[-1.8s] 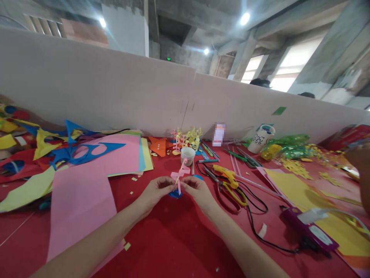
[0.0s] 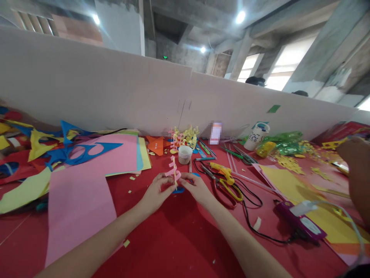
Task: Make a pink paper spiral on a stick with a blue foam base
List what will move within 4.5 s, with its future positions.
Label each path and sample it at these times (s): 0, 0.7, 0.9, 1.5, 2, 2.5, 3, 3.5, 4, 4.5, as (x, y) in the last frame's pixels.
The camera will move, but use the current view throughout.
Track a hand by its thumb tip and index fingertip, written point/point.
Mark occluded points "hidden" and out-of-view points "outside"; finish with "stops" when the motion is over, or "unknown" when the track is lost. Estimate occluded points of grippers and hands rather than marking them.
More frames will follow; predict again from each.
left hand: (175, 185)/(176, 187) (172, 185)/(172, 184) (173, 185)/(172, 185) (175, 184)/(174, 188) (175, 184)/(173, 185) (178, 190)/(177, 193) (181, 194)/(184, 192) (179, 192)/(181, 194) (175, 182)/(176, 178) (174, 181)/(172, 178)
right hand: (180, 179)/(177, 178) (178, 183)/(174, 183) (178, 182)/(174, 183) (185, 173)/(181, 177) (184, 175)/(184, 176) (182, 175)/(180, 175) (178, 181)/(178, 182) (178, 182)/(179, 182) (181, 179)/(182, 180) (177, 182)/(178, 183)

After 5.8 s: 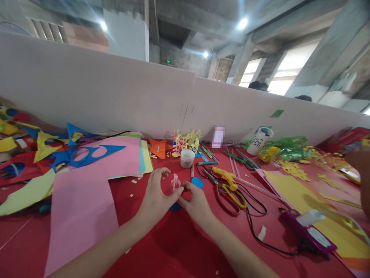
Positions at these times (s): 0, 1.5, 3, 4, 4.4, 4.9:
pink paper spiral on a stick with blue base: (175, 188) (180, 181) (176, 180) (173, 176) (176, 182) (181, 188)
left hand: (178, 187)/(170, 174) (181, 191)/(181, 189) (180, 191)/(177, 184) (177, 187)/(171, 174) (181, 192)/(175, 178) (185, 201)/(180, 185)
right hand: (177, 196)/(177, 194) (185, 182)/(182, 182) (183, 184)/(181, 184) (182, 184)/(182, 187) (187, 179)/(183, 180) (183, 185)/(184, 185)

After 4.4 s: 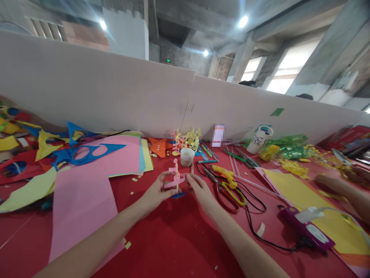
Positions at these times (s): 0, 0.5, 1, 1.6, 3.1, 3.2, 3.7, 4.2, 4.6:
pink paper spiral on a stick with blue base: (176, 179) (181, 186) (180, 186) (179, 184) (172, 175) (173, 175) (176, 176) (180, 182) (181, 184)
left hand: (181, 189)/(175, 175) (184, 198)/(180, 182) (182, 200)/(180, 183) (183, 196)/(178, 181) (176, 185)/(170, 175) (176, 185)/(169, 174) (177, 188)/(170, 176) (177, 193)/(174, 178) (180, 195)/(176, 180)
right hand: (187, 176)/(182, 178) (182, 182)/(183, 182) (179, 185)/(180, 182) (185, 180)/(181, 178) (182, 182)/(179, 182) (183, 182)/(180, 182) (187, 177)/(185, 173) stops

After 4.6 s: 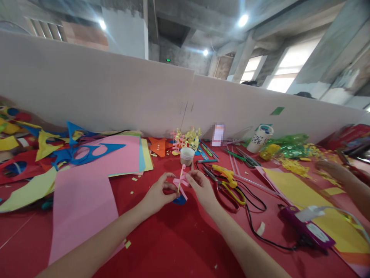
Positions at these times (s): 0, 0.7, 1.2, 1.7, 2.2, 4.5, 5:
pink paper spiral on a stick with blue base: (181, 183) (175, 178) (175, 178) (178, 180) (169, 171) (170, 135) (169, 136)
left hand: (179, 194)/(176, 179) (176, 188)/(171, 175) (175, 188)/(172, 184) (175, 187)/(172, 187) (174, 181)/(174, 179) unknown
right hand: (187, 175)/(187, 177) (182, 181)/(182, 185) (183, 179)/(181, 186) (187, 178)/(188, 180) (184, 181)/(182, 185) (163, 142)/(166, 141) unknown

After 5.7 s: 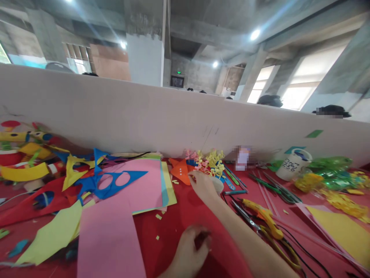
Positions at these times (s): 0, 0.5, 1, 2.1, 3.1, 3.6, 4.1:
pink paper sheet: (109, 241) (109, 241) (112, 249) (74, 268) outside outside outside
blue foam disc: (232, 222) (232, 222) (232, 222) (202, 238) (205, 245) stops
small pale yellow paper rectangle: hidden hidden hidden (88, 224) (88, 224) (82, 224) (112, 245)
left hand: (207, 239)/(211, 238) (200, 233)/(195, 243) outside/(151, 266) (111, 266)/(123, 249) outside (65, 245)/(64, 255) outside/(110, 266)
right hand: (191, 177)/(188, 176) (210, 233)/(203, 230) (210, 234)/(202, 229) (211, 250)/(201, 250) outside outside outside

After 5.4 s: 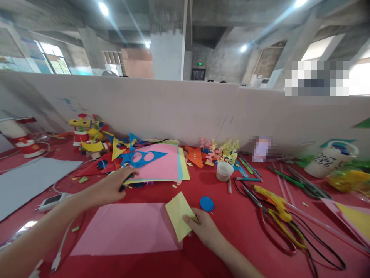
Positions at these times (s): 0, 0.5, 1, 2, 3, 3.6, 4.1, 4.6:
small pale yellow paper rectangle: (181, 215) (181, 217) (186, 204) (184, 194) (181, 195) stops
teal-handled pliers: (125, 183) (102, 166) (91, 179) stops
left hand: (122, 188)/(138, 175) (95, 168)/(108, 172) (146, 174)/(144, 172) (195, 205)/(197, 212) (193, 202)/(195, 210) stops
right hand: (183, 215)/(184, 222) (181, 216)/(184, 223) (191, 204)/(188, 211) (197, 203)/(196, 207) (198, 203)/(197, 206) (197, 204)/(197, 209) stops

